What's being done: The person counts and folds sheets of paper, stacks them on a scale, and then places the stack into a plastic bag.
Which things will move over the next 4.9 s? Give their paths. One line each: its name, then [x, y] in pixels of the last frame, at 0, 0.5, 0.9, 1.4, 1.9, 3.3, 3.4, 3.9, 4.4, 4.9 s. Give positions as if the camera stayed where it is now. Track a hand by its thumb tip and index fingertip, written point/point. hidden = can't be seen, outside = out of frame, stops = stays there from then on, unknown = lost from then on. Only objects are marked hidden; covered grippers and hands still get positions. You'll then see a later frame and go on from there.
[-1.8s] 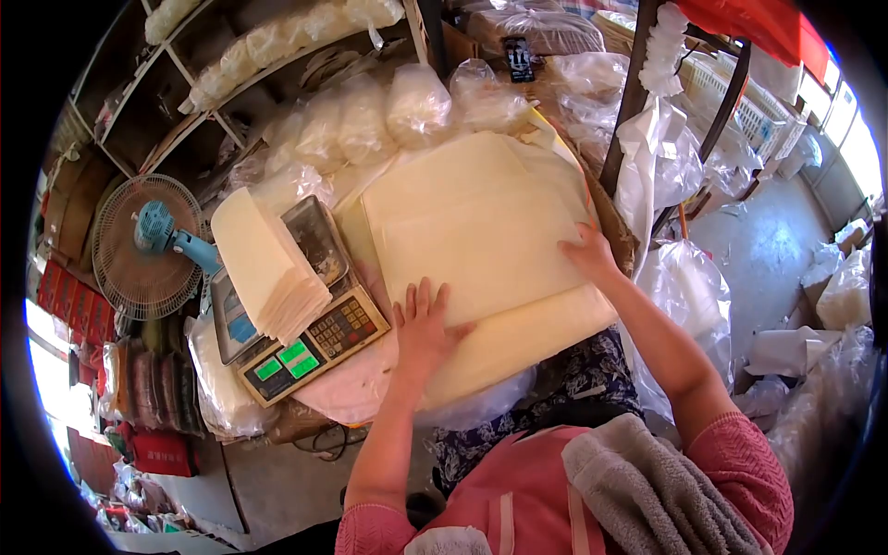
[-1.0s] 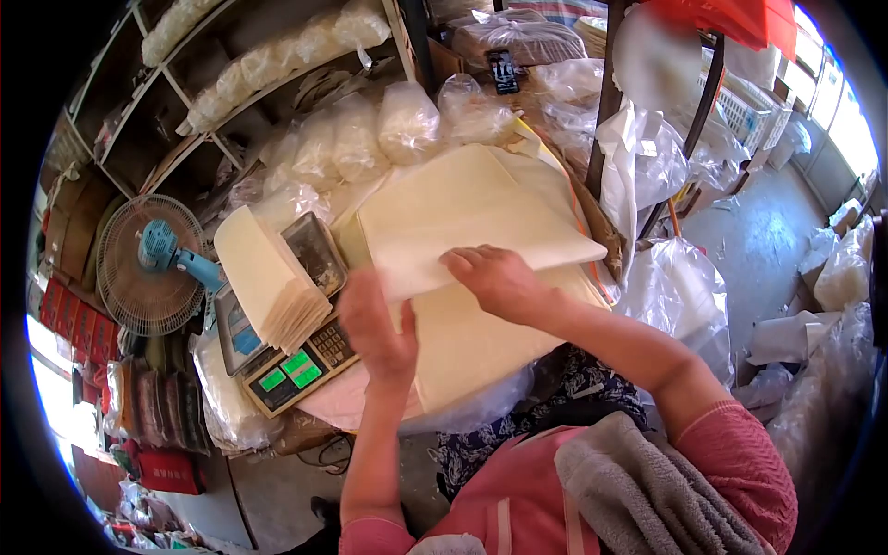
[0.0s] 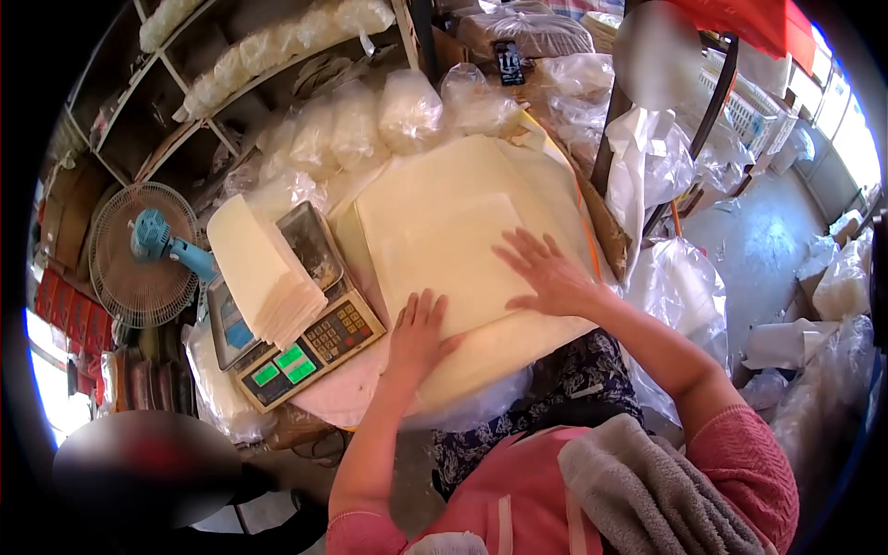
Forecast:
cream paper sheet: [465, 266] [461, 257] [462, 258] [462, 273] [248, 247] stops
cream paper sheet: hidden hidden hidden hidden [446, 271] [429, 261] [415, 201] [472, 285] [481, 273] [462, 246]
left hand: [455, 337]/[441, 299] [423, 272]/[399, 253] [446, 275]/[423, 251] [446, 312]/[422, 283] [229, 272]/[218, 259] [469, 359]/[450, 334] [471, 359]/[451, 334] [420, 356]/[431, 335] [412, 350]/[409, 331] [451, 321]/[424, 286]
right hand: [517, 305]/[506, 249] [524, 244]/[542, 247] [500, 263]/[498, 227] [481, 277]/[478, 257] [464, 318]/[453, 304] [485, 269]/[464, 253] [502, 238]/[471, 214] [544, 354]/[519, 336] [573, 286]/[568, 265] [539, 253]/[550, 244]

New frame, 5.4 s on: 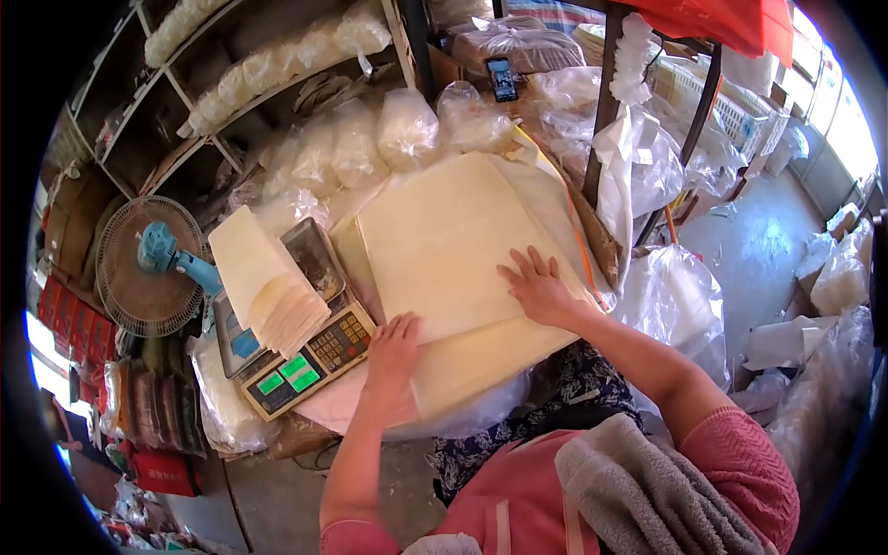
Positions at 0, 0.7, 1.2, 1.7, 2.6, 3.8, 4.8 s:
cream paper sheet: [465, 264] [469, 295] [459, 278] [456, 268] [367, 255] [252, 268] [246, 262]
left hand: [422, 348]/[418, 320] [429, 365]/[420, 341] [458, 343]/[438, 306] [416, 285]/[394, 269] [386, 301]/[339, 269] [250, 301]/[238, 286] [427, 343]/[401, 314]
right hand: [509, 300]/[502, 268] [538, 329]/[522, 307] [510, 297]/[510, 251] [514, 262]/[531, 254] [486, 343]/[477, 313] [468, 380]/[459, 372] [531, 342]/[502, 330]

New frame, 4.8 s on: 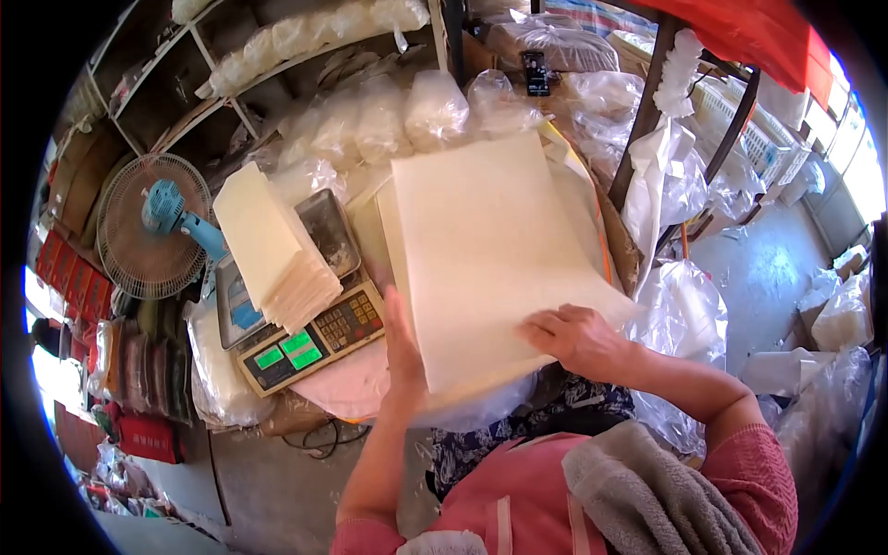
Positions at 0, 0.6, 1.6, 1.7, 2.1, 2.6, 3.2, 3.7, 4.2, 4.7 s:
cream paper sheet: [488, 257] [486, 249] [499, 222] [505, 218] [488, 279] [484, 263] [481, 251] [482, 251] [378, 230] [267, 232]
left hand: [443, 332]/[420, 298] [418, 301]/[400, 289] [445, 308]/[439, 268] [430, 293]/[402, 255] [442, 343]/[436, 326] [474, 329]/[457, 289] [455, 262]/[426, 236] [464, 267]/[441, 239] [384, 273]/[332, 238] [256, 248]/[247, 232]
right hand: [555, 342]/[528, 326] [566, 251]/[567, 245] [487, 290]/[465, 261] [493, 276]/[470, 249] [558, 323]/[538, 305] [532, 288]/[535, 241] [536, 241]/[555, 245] [528, 243]/[535, 212] [463, 265]/[459, 235] [500, 309]/[492, 293]

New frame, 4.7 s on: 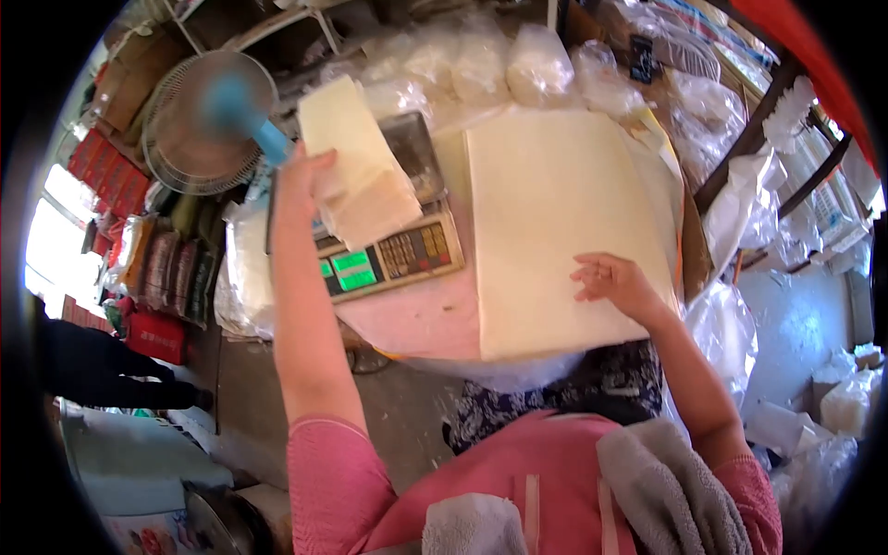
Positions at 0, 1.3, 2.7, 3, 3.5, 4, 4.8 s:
cream paper sheet: [562, 225] [563, 191] [573, 220] [610, 201] [584, 237] [579, 226] [572, 217]
left hand: [332, 152]/[324, 135] [552, 330]/[552, 293] [521, 296]/[531, 262] [517, 273]/[530, 239] [513, 301]/[513, 278] [534, 295]/[536, 250] [555, 243]/[530, 207]
right hand: [584, 277]/[577, 259] [654, 241]/[642, 217] [589, 266]/[590, 234] [579, 268]/[560, 234] [630, 301]/[624, 291] [613, 283]/[620, 232] [616, 233]/[623, 202]

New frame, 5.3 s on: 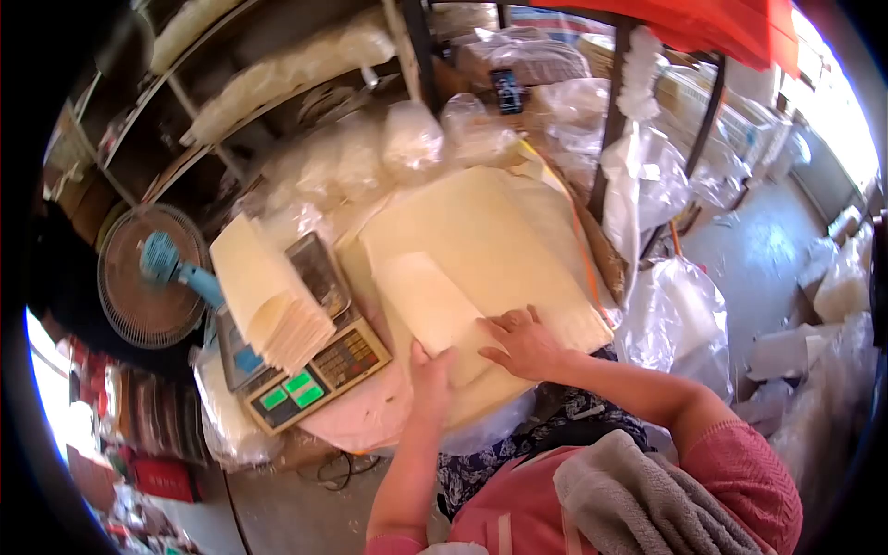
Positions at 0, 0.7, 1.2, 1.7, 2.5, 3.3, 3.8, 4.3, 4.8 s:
cream paper sheet: [437, 308] [247, 272] stops
cream paper sheet: [486, 271] [486, 271] [486, 271] [486, 271] [486, 271] [477, 276] [478, 242] [477, 269] [494, 262]
left hand: [450, 343]/[418, 320] [245, 304]/[235, 288] [215, 304]/[193, 297] [217, 298]/[195, 290] [381, 396]/[384, 379] [454, 389]/[457, 375] [465, 382]/[462, 359] [460, 385]/[453, 360] [472, 361]/[485, 337]

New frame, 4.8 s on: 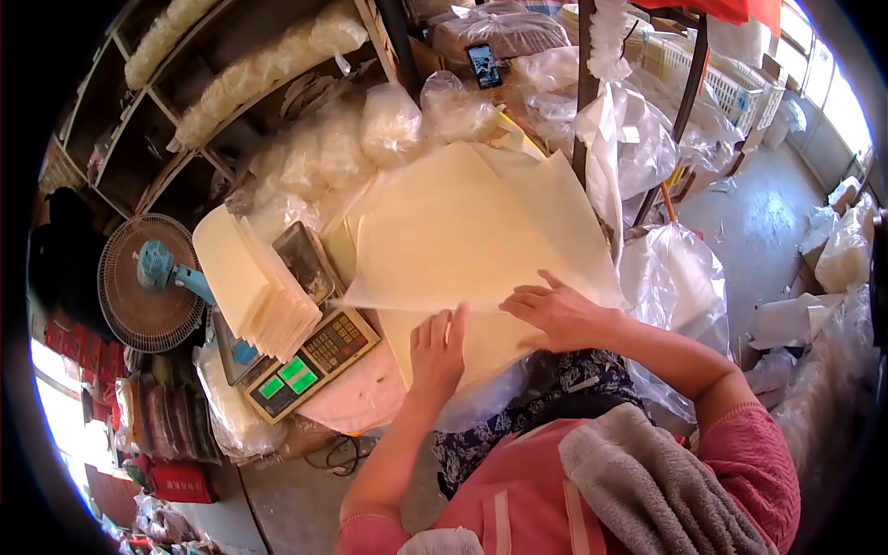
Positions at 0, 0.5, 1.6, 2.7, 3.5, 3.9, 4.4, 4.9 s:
cream paper sheet: [479, 236] [472, 262] [467, 241] [462, 288] [467, 278] [457, 266] [464, 255] [464, 232]
left hand: [452, 336]/[462, 312] [469, 338]/[476, 331] [468, 281]/[454, 258] [403, 271]/[388, 249] [420, 272]/[414, 244] [449, 296]/[429, 257] [435, 307]/[432, 278] [447, 241]/[421, 221]
right hand: [532, 321]/[515, 306] [498, 326]/[497, 326] [561, 152]/[558, 153] [528, 342]/[506, 341] [489, 273]/[493, 262] [487, 270]/[480, 253] [530, 284]/[514, 255] [508, 224]/[520, 211]

